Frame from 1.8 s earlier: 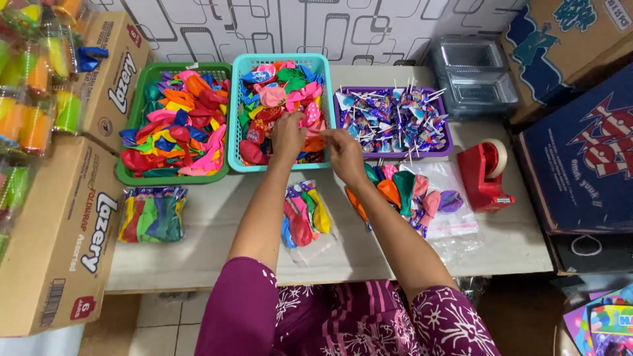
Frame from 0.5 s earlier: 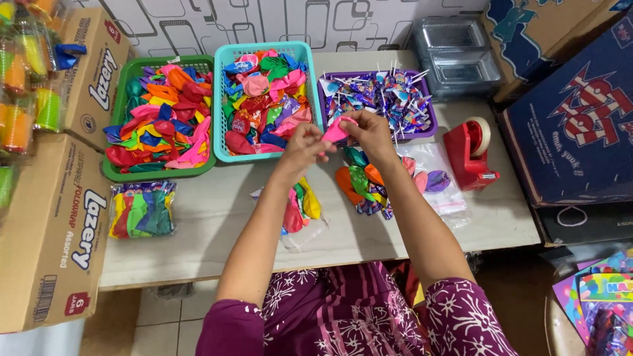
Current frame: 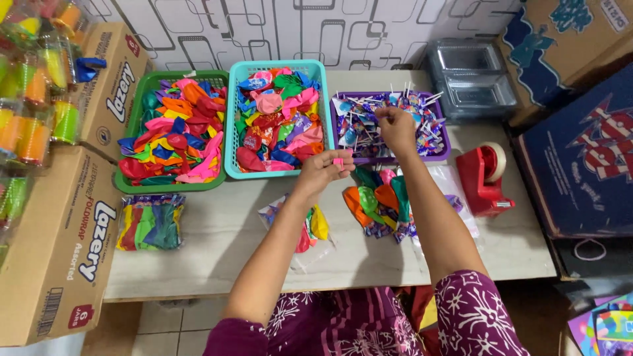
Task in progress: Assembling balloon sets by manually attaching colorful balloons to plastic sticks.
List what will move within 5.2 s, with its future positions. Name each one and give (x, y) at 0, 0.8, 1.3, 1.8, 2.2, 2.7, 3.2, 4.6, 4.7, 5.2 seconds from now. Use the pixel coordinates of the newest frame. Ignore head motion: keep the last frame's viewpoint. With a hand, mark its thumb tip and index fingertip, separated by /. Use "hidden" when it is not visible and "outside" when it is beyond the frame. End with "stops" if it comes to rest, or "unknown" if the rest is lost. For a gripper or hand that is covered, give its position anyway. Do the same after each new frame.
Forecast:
pink polka-dot balloon: (339, 162) (326, 159) (328, 182) (331, 198) (332, 195) (339, 203) (343, 202) (344, 199) (344, 200) (360, 194)
purple-wrapped lollipop with white stick: (384, 118) (375, 135) (353, 206) (353, 221) (356, 225) (353, 225) (353, 225) (359, 236) stops
left hand: (341, 166)/(349, 153) (325, 160)/(326, 144) (329, 183)/(326, 167) (338, 204)/(336, 186) (339, 201)/(337, 183) (349, 214)/(341, 187) (352, 219)/(340, 186) (356, 233)/(356, 231) stops
right hand: (382, 119)/(375, 113) (366, 140)/(371, 140) (356, 220)/(362, 201) (360, 236)/(363, 220) (363, 239)/(365, 224) (359, 238)/(360, 221) (357, 238)/(360, 221) (364, 230)/(366, 220) stops

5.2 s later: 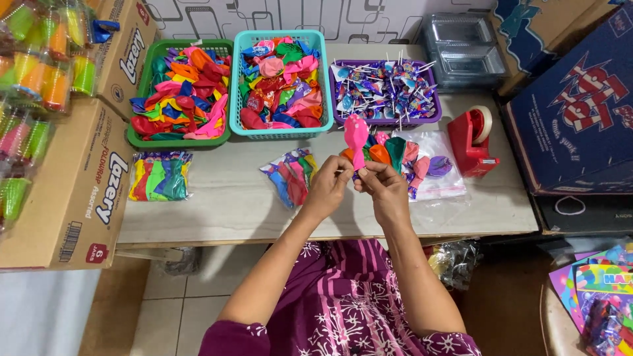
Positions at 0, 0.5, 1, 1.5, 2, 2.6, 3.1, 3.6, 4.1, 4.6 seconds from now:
pink polka-dot balloon: (356, 135) (353, 138) (355, 148) (353, 154) (364, 149) (362, 154) stops
purple-wrapped lollipop with white stick: (357, 177) (353, 177) (353, 184) (362, 188) (374, 180) stops
purple-wrapped lollipop with white stick: hidden hidden hidden hidden hidden hidden hidden hidden (378, 73) (360, 85)
left hand: (350, 168)/(350, 169) (350, 172)/(348, 165) (349, 178)/(348, 174) (356, 154)/(342, 140) (347, 149)/(349, 134) (355, 163)/(361, 151) (350, 157)/(359, 144) (337, 105)/(344, 94) (335, 107)/(341, 97) (332, 106)/(335, 96)
right hand: (361, 171)/(365, 165) (354, 170)/(355, 166) (358, 181)/(359, 180) (363, 186)/(367, 178) (379, 173)/(381, 167) (374, 176)/(375, 172) (384, 161)/(385, 159) (398, 96)/(396, 90) (373, 87)/(370, 80) (359, 87)/(358, 79)

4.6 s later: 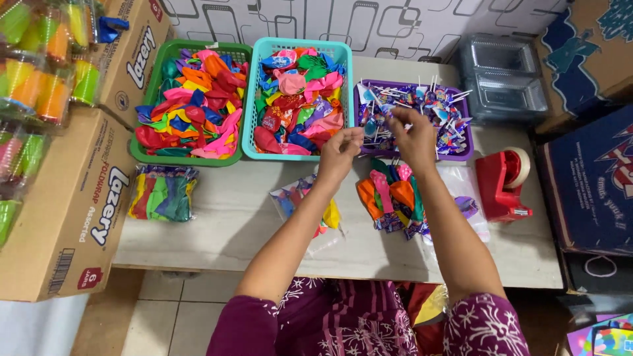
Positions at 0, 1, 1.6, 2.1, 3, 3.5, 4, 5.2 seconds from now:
purple printed balloon: (319, 111) (319, 111) (321, 124) (349, 156) (368, 184) (369, 198) (337, 166) (349, 181)
purple-wrapped lollipop with white stick: (390, 120) (344, 154) (350, 167) (361, 164) (388, 160) (390, 166) (362, 216) (361, 216)
left hand: (357, 141)/(361, 129) (305, 122)/(309, 120) (324, 132)/(323, 113) (353, 171)/(354, 161) (356, 210)/(351, 185) (368, 213)/(373, 211) (344, 170)/(347, 152) (365, 208)/(354, 182)
right hand: (389, 121)/(389, 113) (345, 148)/(344, 145) (349, 160)/(351, 153) (366, 151)/(368, 143) (390, 165)/(393, 152) (389, 170)/(393, 156) (364, 219)/(367, 204) (363, 213)/(367, 195)

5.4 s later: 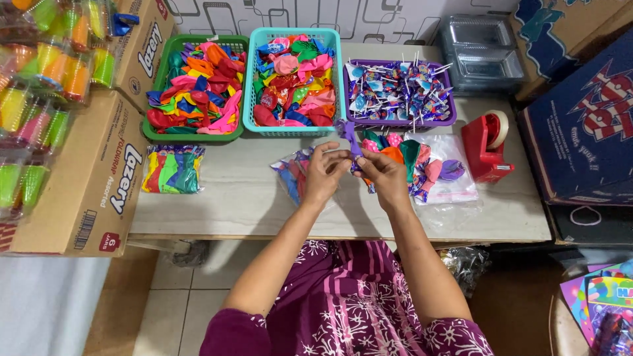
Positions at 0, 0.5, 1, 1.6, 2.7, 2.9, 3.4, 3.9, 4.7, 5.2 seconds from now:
purple printed balloon: (349, 135) (355, 140) (381, 136) (394, 147) hidden hidden hidden hidden hidden hidden
purple-wrapped lollipop with white stick: (356, 166) (359, 172) (384, 175) (393, 178) hidden hidden hidden hidden hidden hidden
purple-wrapped lollipop with white stick: hidden hidden hidden hidden hidden hidden hidden (368, 86) (356, 122) (349, 115)
left hand: (351, 162)/(338, 145) (355, 161)/(355, 162) (379, 164)/(379, 162) (383, 174)/(384, 163) (330, 96)/(336, 88) (331, 95)/(336, 88) (323, 96)/(329, 87) (307, 103)/(312, 93) (334, 123)/(341, 118) (310, 103)/(316, 90)
right hand: (360, 160)/(361, 150) (362, 166)/(364, 162) (388, 162)/(390, 166) (402, 165)/(404, 168) (349, 85)/(353, 82) (350, 89)/(352, 83) (350, 88)/(349, 88) (360, 90)/(368, 82) (354, 116)/(353, 112) (346, 112)/(347, 108)

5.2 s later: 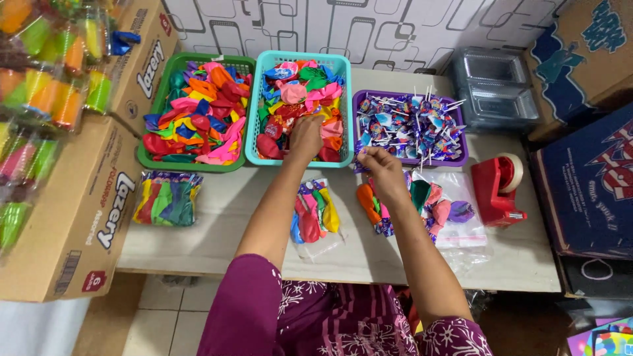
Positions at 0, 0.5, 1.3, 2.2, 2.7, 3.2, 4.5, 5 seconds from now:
salmon pink balloon: (331, 128) (318, 116) (346, 167) (352, 186) (356, 190) (354, 187) (370, 182) (394, 184)
purple-wrapped lollipop with white stick: (361, 160) (358, 161) (363, 209) (364, 215) (366, 218) (367, 222) (376, 228) (384, 232)
left hand: (317, 134)/(324, 121) (319, 119)/(314, 120) (344, 166)/(351, 152) (358, 200)/(352, 170) (364, 209)/(358, 173) (365, 212)/(353, 168) (372, 220)/(372, 217) (378, 225)/(379, 226)
right hand: (358, 157)/(359, 152) (359, 159)/(356, 147) (362, 211)/(361, 201) (363, 222)/(366, 205) (365, 220)/(375, 201) (365, 222)/(375, 201) (379, 214)/(379, 214) (388, 213)/(387, 213)

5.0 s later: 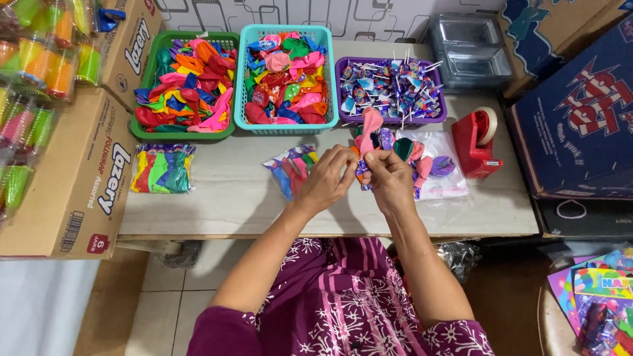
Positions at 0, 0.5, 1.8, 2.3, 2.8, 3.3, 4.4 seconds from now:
salmon pink balloon: (370, 128) (364, 125) (400, 138) (396, 145) (396, 147) (396, 147) hidden
purple-wrapped lollipop with white stick: (363, 171) (360, 161) (394, 173) (395, 178) (395, 183) hidden hidden
purple-wrapped lollipop with white stick: hidden hidden hidden hidden hidden (384, 99) (344, 116)
left hand: (357, 163)/(358, 163) (355, 161)/(351, 150) (375, 154)/(379, 140) (381, 171)/(386, 158) (357, 116)/(368, 112) (355, 111)/(365, 104) (347, 118)/(351, 112)
right hand: (367, 156)/(367, 157) (372, 150)/(369, 151) (396, 161)/(401, 156) (388, 169)/(389, 161) (397, 116)/(394, 110) (386, 102)/(387, 101) (345, 109)/(349, 104)

